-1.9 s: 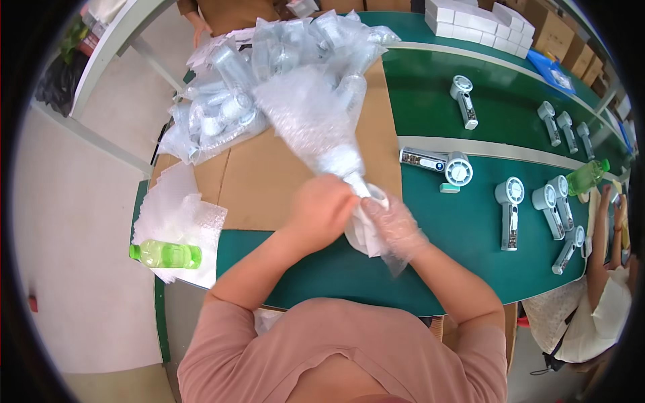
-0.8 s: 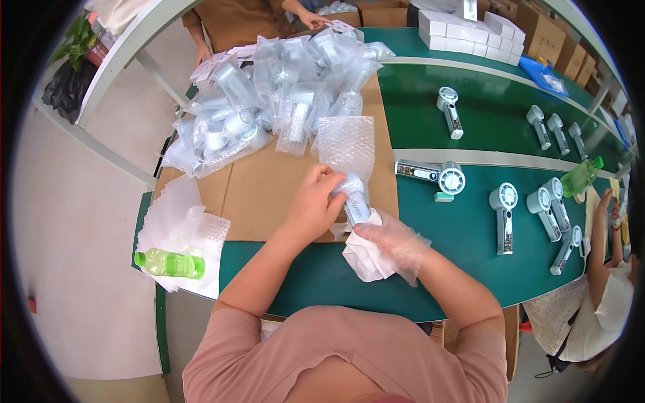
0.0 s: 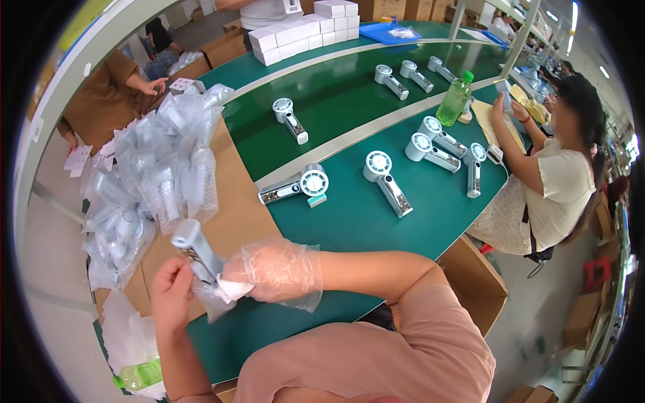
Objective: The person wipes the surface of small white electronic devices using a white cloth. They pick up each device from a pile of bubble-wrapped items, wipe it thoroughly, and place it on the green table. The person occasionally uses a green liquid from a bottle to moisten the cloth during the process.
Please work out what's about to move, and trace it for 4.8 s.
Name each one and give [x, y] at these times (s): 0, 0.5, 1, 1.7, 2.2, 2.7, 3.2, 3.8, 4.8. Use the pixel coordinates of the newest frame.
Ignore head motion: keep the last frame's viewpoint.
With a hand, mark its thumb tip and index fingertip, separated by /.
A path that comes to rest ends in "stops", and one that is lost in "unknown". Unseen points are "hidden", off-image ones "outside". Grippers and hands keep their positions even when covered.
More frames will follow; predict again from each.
white wiping cloth: [234, 288] [257, 325] [346, 230] [378, 173] [309, 233] [299, 247] [269, 267] [273, 268] [281, 241]
white handheld fan: [200, 257] [232, 294] [136, 247] [150, 270] stops
bubble wrap pouch: [209, 292] [230, 298] [141, 256] [153, 276] stops
white handheld fan: [289, 119] [289, 119] [289, 119] [280, 118] [295, 232] [262, 245] [277, 234] [265, 221] [281, 208]
bubble wrap pouch: hidden hidden hidden hidden hidden hidden hidden [149, 329] [195, 241]
left hand: [187, 262]/[190, 268] [198, 279]/[202, 283] [130, 256]/[127, 255] [296, 140]/[287, 134] [282, 254]/[275, 233] [252, 279]/[245, 262] [292, 290]/[296, 280] [169, 335]/[160, 332] [207, 249]/[198, 246]
right hand: [252, 286]/[233, 278] [274, 323]/[245, 320] [332, 200]/[295, 205] [396, 145]/[364, 131] [300, 218]/[298, 198] [282, 215]/[250, 212] [270, 283]/[264, 259] [270, 269]/[273, 248] [277, 247]/[283, 218]

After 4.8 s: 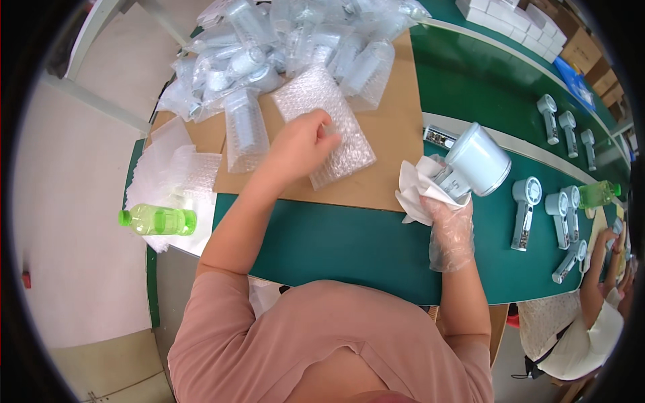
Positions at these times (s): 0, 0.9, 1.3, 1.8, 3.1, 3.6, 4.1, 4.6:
white wiping cloth: [420, 189] [387, 223] [385, 221] [379, 218] [378, 221] [378, 265] [517, 217] [550, 117]
white handheld fan: [469, 168] [363, 183] [362, 181] [368, 181] [394, 189] [401, 237] [378, 1] hidden
bubble wrap pouch: [324, 126] [314, 128] [314, 129] [329, 116] [341, 136] [368, 220] outside hidden
left hand: [332, 142]/[323, 133] [341, 159]/[342, 164] [338, 152]/[338, 160] [363, 161]/[361, 157] [374, 176]/[368, 176] [343, 173]/[341, 179] outside [344, 121]/[345, 112]
right hand: [418, 193]/[434, 169] [384, 208]/[378, 196] [384, 207]/[376, 197] [380, 205]/[375, 203] [382, 208]/[384, 191] [390, 268]/[385, 256] [544, 213]/[531, 191] [567, 117]/[572, 121]

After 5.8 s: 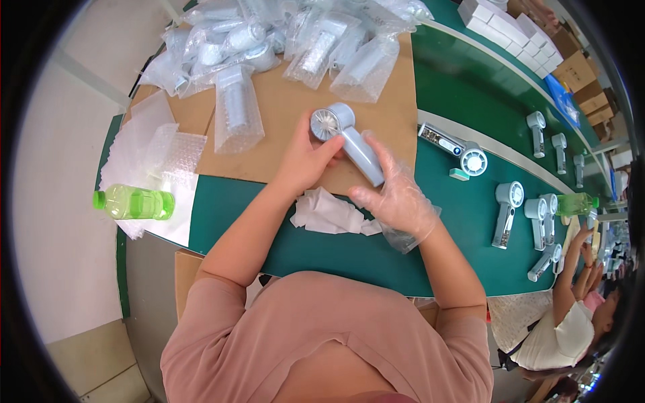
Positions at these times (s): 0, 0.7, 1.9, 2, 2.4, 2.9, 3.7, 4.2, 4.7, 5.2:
white wiping cloth: [331, 214] [339, 220] [425, 156] [422, 156] [434, 149] [368, 141] [388, 156] [407, 158] [393, 181] [399, 177]
white handheld fan: [346, 137] [337, 151] [334, 139] [335, 138] [329, 129] [331, 170] [384, 189] [404, 153] [436, 143] [437, 143]
left hand: [337, 138]/[318, 112] [312, 220]/[315, 212] [356, 189]/[350, 152] [356, 184]/[350, 145] [326, 164]/[334, 140] [319, 158]/[341, 162] [350, 213]/[363, 181] [387, 196]/[379, 182] [247, 159]/[246, 147] [155, 111]/[153, 112]
right hand: [356, 187]/[370, 142] [375, 187]/[379, 154] [453, 145]/[439, 131] [450, 148]/[437, 131] [462, 148]/[453, 127] [380, 184]/[377, 154] [429, 153]/[408, 144] [421, 155]/[399, 146] [378, 183]/[386, 159] [386, 173]/[382, 162]

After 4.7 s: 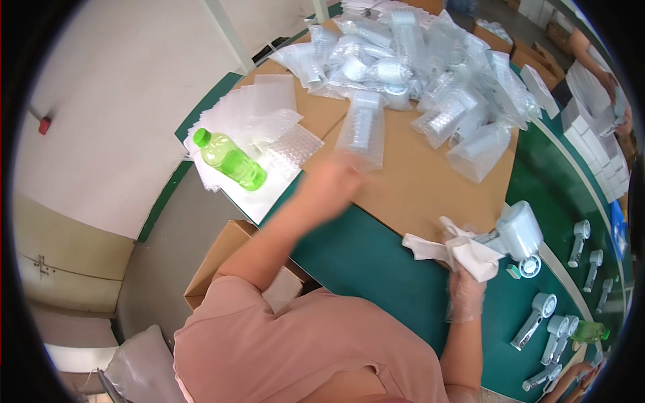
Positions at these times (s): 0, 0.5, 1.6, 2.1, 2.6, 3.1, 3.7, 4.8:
white wiping cloth: [464, 253] [475, 252] [490, 242] [452, 249] [451, 243] [447, 252] [455, 247] [525, 287]
white handheld fan: [509, 234] [516, 237] [507, 206] [439, 221] [447, 215] [450, 212] [451, 209] [433, 38]
bubble wrap pouch: hidden [284, 91] [423, 153] [416, 151] [446, 150] [471, 128] [462, 197] [435, 35]
left hand: [358, 179]/[360, 169] [276, 91]/[273, 90] [429, 197]/[425, 193] [427, 187]/[425, 190] [446, 213]/[451, 212] [444, 199]/[456, 189] [444, 193]/[444, 192] [422, 16]/[424, 11]
right hand: [453, 250]/[466, 232] [469, 244]/[467, 234] [492, 235]/[494, 226] [454, 243]/[448, 235] [454, 230]/[444, 225] [463, 234]/[448, 229] [454, 254]/[452, 243] [545, 287]/[539, 268]

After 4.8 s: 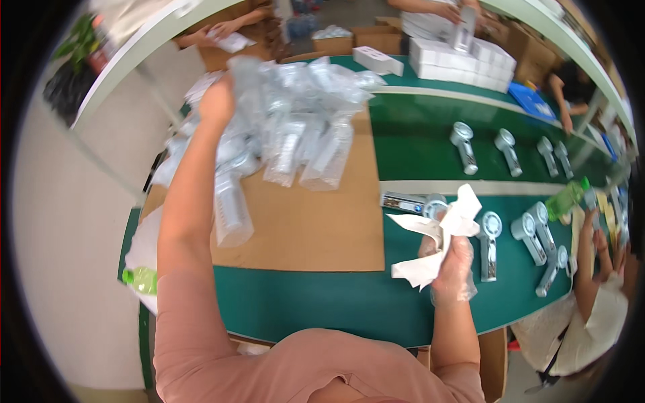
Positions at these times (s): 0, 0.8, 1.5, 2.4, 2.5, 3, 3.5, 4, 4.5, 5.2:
white wiping cloth: [439, 237] [436, 231] [495, 243] [368, 235] [383, 220] [353, 235] [358, 257] [375, 253] [353, 241] [344, 228]
white handheld fan: [464, 146] [462, 146] [385, 234] [356, 252] [357, 244] [345, 231] [378, 227] [389, 217] [332, 222] [323, 214]
bubble wrap pouch: hidden hidden hidden hidden hidden hidden hidden [170, 217] [145, 148] [290, 223]
left hand: [230, 88]/[231, 81] [463, 177]/[460, 163] [339, 241]/[344, 215] [316, 271]/[322, 254] [322, 265]/[328, 250] [334, 270]/[331, 248] [365, 290]/[373, 287] [166, 208]/[162, 205] [161, 164]/[159, 166] [296, 228]/[290, 225]
right hand: [460, 222]/[443, 212] [458, 221]/[441, 205] [456, 245]/[469, 205] [389, 214]/[356, 214] [386, 212]/[356, 206] [352, 236]/[384, 198] [350, 252]/[356, 233] [350, 249]/[364, 226] [345, 248]/[347, 220] [346, 241]/[360, 230]

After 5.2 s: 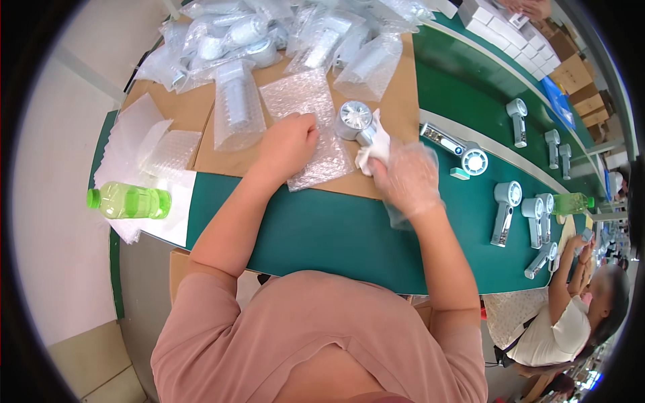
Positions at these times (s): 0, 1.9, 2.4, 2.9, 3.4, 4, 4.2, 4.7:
white wiping cloth: [374, 147] [353, 193] [369, 184] [370, 196] [417, 232] [398, 198] [373, 196] [358, 196]
white handheld fan: [361, 126] [348, 158] [366, 153] [357, 158] [383, 202] [380, 159] [355, 167] [345, 169]
bubble wrap pouch: [306, 129] [331, 103] [369, 113] [401, 124] [387, 126] [307, 115] stops
left hand: [315, 136]/[307, 132] [343, 160]/[346, 155] [360, 162]/[365, 158] [338, 130]/[356, 94] [343, 113]/[344, 107] [335, 157]/[334, 158] [327, 144]/[328, 148] [329, 153]/[327, 151]
right hand: [374, 163]/[391, 154] [356, 189]/[347, 190] [375, 186]/[368, 171] [380, 189]/[370, 171] [429, 240]/[388, 194] [413, 199]/[386, 179] [379, 193]/[369, 190] [361, 195]/[352, 192]

